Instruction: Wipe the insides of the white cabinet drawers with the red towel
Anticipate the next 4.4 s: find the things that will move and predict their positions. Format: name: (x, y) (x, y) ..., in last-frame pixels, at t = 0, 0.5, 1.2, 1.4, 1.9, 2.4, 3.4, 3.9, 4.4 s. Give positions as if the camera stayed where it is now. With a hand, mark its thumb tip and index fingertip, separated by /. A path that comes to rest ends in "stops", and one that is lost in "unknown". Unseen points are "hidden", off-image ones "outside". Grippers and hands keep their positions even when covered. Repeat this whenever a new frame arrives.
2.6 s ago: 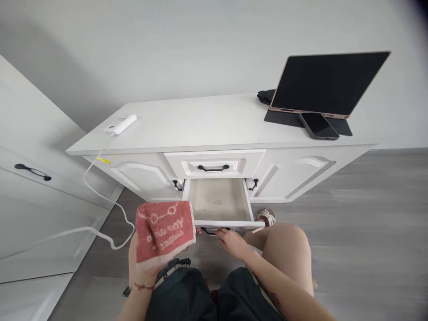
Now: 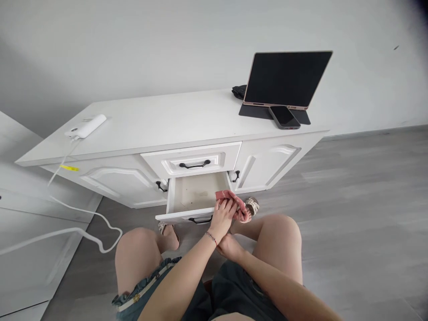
red towel: (233, 204) (214, 202) (158, 219) (167, 220) (181, 222) (180, 222) (206, 214) (227, 213) (218, 215)
left hand: (234, 212)/(239, 202) (216, 210)/(219, 201) (161, 221)/(162, 213) unknown

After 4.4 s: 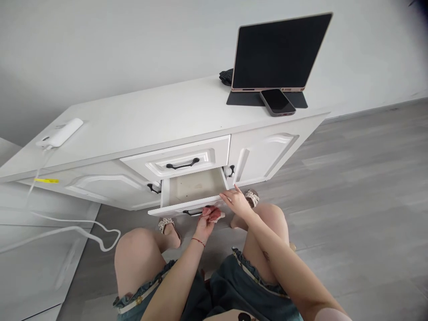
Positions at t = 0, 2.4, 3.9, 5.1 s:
red towel: (213, 214) (131, 229) hidden (161, 294)
white drawer with black handle: (191, 194) (191, 195) (185, 183) (185, 183)
left hand: (212, 212)/(209, 210) (118, 233)/(127, 221) unknown
right hand: (221, 195)/(221, 198) (206, 208)/(204, 208) (182, 202)/(181, 200) (173, 269)/(171, 270)

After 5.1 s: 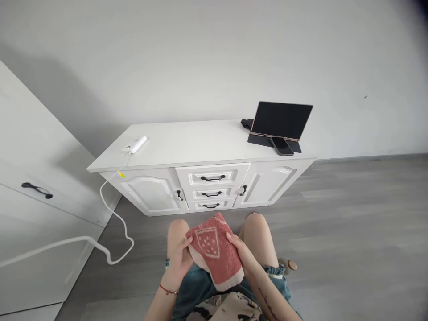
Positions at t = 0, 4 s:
red towel: (215, 251) (204, 191)
white drawer with black handle: (213, 176) (219, 199)
left hand: (194, 235)/(196, 231) (206, 201)/(204, 196)
right hand: (227, 232)/(220, 238) (224, 226)/(218, 221)

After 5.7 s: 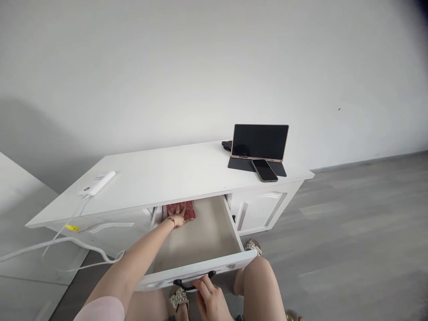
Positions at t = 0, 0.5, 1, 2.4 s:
red towel: (181, 211) (195, 214) (210, 218) (209, 211)

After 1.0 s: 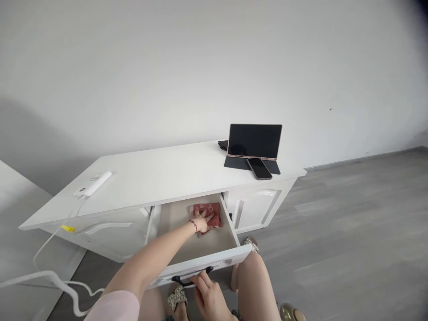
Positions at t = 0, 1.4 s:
left hand: (215, 228)/(215, 214) (202, 216)/(209, 204)

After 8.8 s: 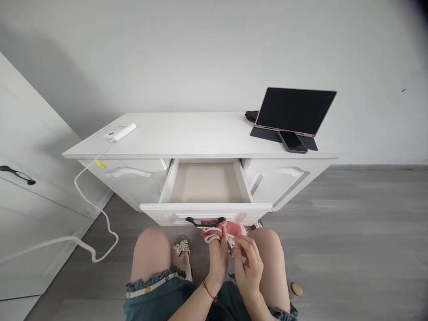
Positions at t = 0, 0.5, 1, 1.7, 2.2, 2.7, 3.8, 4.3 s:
red towel: (223, 234) (255, 223) (212, 223) (161, 227) (144, 225) (168, 218) hidden (184, 244)
white drawer with black handle: (207, 196) (207, 196) (207, 196) (207, 196) (205, 196) (206, 190) (206, 175) (206, 171)
left hand: (225, 229)/(227, 230) (237, 213)/(238, 213) (190, 216)/(203, 207) (142, 227)/(147, 215) (165, 228)/(166, 225) (182, 226)/(176, 214) unknown
right hand: (239, 246)/(234, 242) (251, 259)/(246, 256) (255, 243)/(253, 238) (241, 221)/(239, 212) (208, 235)/(203, 223) (206, 218)/(201, 212) (205, 182)/(202, 180) (205, 179)/(203, 174)

